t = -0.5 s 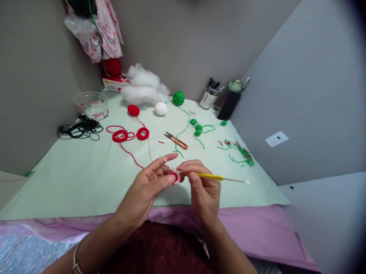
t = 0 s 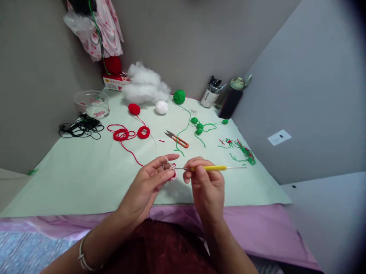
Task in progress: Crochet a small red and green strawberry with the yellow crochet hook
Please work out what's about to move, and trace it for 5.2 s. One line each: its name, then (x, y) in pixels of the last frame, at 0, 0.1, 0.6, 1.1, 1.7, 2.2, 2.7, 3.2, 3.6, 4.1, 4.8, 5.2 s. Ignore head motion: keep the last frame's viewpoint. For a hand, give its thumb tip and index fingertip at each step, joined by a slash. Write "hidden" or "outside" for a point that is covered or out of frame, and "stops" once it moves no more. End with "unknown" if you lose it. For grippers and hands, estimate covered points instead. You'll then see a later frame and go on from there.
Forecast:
yellow crochet hook: (210, 168) (207, 171) (187, 206) (166, 202) (160, 202) (170, 192) (169, 192) (163, 193) (166, 202) (166, 205) (164, 199) (183, 177)
red and white crochet piece: (172, 173) (175, 174) (166, 177) (156, 182) (152, 180) (151, 179) (144, 178) (139, 178) (142, 183) (144, 186) (141, 182) (157, 168)
orange thread snips: (178, 139) (178, 139) (178, 139) (178, 139) (178, 139) (178, 139) (174, 135) (201, 145) (185, 195) (157, 191) (189, 148) (199, 135)
left hand: (177, 169)/(177, 156) (178, 171)/(177, 157) (170, 167)/(171, 159) (164, 177)/(165, 156) (161, 172)/(163, 156) (159, 171)/(154, 174) (150, 172)/(143, 174) (142, 170)/(135, 173) (147, 179)/(139, 179) (146, 181)/(140, 183) (144, 176)/(137, 178) (161, 161)/(155, 162)
right hand: (195, 166)/(187, 167) (190, 166)/(183, 166) (171, 187)/(164, 175) (160, 179)/(156, 175) (155, 176)/(156, 175) (159, 169)/(159, 178) (173, 147)/(171, 146) (205, 145)/(196, 137) (183, 181)/(170, 181) (159, 192)/(157, 206) (175, 157)/(166, 170) (171, 174)/(164, 158)

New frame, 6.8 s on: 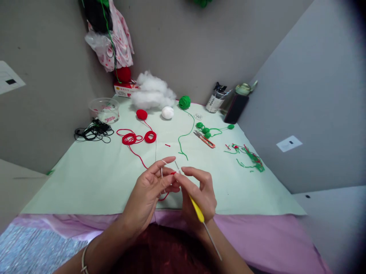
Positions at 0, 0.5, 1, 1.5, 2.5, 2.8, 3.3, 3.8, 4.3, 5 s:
yellow crochet hook: (196, 208) (210, 172) (218, 199) (210, 195) (216, 180) (210, 177) (219, 184) (202, 216) (193, 213) (212, 181)
red and white crochet piece: (173, 175) (177, 179) (176, 180) (174, 178) (171, 177) (178, 183) (174, 182) (176, 183) (173, 182) (180, 185)
left hand: (179, 173)/(176, 158) (179, 174)/(179, 160) (177, 175)/(177, 162) (178, 175)/(173, 156) (176, 172)/(177, 161) (180, 180)/(180, 163) (178, 178)/(179, 163) (178, 176)/(180, 163) (180, 175)/(180, 162) (185, 185)/(181, 162)
right hand: (183, 181)/(176, 175) (198, 170)/(191, 172) (190, 185)/(181, 184) (188, 185)/(179, 181) (194, 177)/(186, 176) (192, 175)/(185, 175) (198, 181)/(187, 182) (185, 190)/(177, 182) (183, 186)/(176, 178) (196, 178)/(190, 178)

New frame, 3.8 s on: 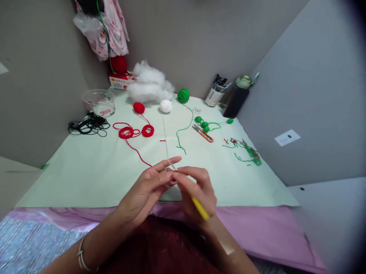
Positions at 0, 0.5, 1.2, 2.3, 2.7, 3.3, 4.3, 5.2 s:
yellow crochet hook: (199, 207) (190, 205) (209, 173) (219, 185) (204, 194) (210, 166) (219, 184) (212, 170)
left hand: (175, 168)/(178, 156) (177, 167)/(178, 155) (182, 177)/(179, 155) (174, 170)/(176, 155) (174, 168)/(177, 157) (176, 170)/(177, 156) (175, 169)/(177, 157) (178, 174)/(177, 157)
right hand: (182, 182)/(174, 175) (181, 178)/(173, 171) (194, 170)/(188, 171) (192, 177)/(182, 174) (184, 179)/(175, 173) (197, 165)/(188, 167) (194, 176)/(184, 173) (194, 168)/(186, 169)

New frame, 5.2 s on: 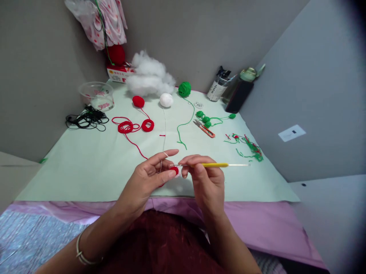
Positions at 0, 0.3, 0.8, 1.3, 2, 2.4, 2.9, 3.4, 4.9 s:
yellow crochet hook: (213, 165) (216, 168) (210, 172) (217, 170) (217, 181) (218, 173) (218, 172) (211, 171) (247, 162)
red and white crochet piece: (174, 171) (170, 171) (175, 171) (169, 166) (171, 169) (169, 166) (169, 165) (178, 172) (230, 180)
left hand: (178, 169)/(177, 152) (176, 169)/(176, 152) (178, 166)/(178, 151) (176, 163)/(176, 153) (176, 167)/(176, 154) (175, 164)/(176, 152) (173, 161)/(177, 152) (181, 166)/(182, 152) unknown
right hand: (194, 163)/(186, 164) (198, 167)/(187, 167) (191, 168)/(182, 167) (195, 166)/(186, 165) (192, 175)/(181, 171) (194, 169)/(184, 166) (194, 167)/(186, 164) (192, 166)/(185, 165) (242, 164)/(235, 170)

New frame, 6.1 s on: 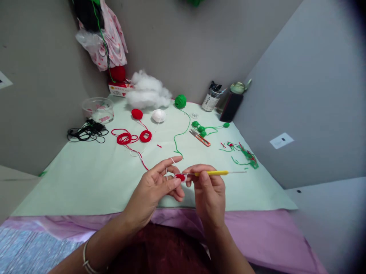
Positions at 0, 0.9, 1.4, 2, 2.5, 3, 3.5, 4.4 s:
yellow crochet hook: (213, 174) (196, 211) (210, 189) (214, 172) (218, 170) (228, 182) (210, 176) (222, 183)
right hand: (201, 169)/(192, 171) (185, 188)/(175, 180) (188, 179)/(180, 174) (197, 169)/(189, 170) (206, 169)/(195, 173) (203, 178)/(192, 177) (192, 177)/(187, 176) (197, 179)/(190, 179)

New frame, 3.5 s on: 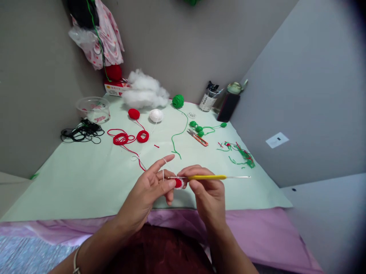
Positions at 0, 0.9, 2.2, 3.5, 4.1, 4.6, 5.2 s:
yellow crochet hook: (208, 177) (221, 184) (212, 170) (219, 186) (221, 184) (218, 183) (209, 170)
red and white crochet piece: (179, 183) (174, 181) (176, 186) (177, 183) (175, 180) (171, 179) (177, 183)
left hand: (180, 179)/(174, 155) (177, 177)/(179, 165) (181, 182)/(185, 167) (178, 178)/(179, 166) (177, 176)/(180, 165) (177, 177)/(180, 168) (178, 176)/(180, 171)
right hand: (190, 178)/(185, 177) (196, 180)/(188, 180) (201, 170)/(195, 174) (196, 182)/(187, 184) (196, 180)/(188, 179) (193, 178)/(186, 176) (197, 169)/(191, 174)

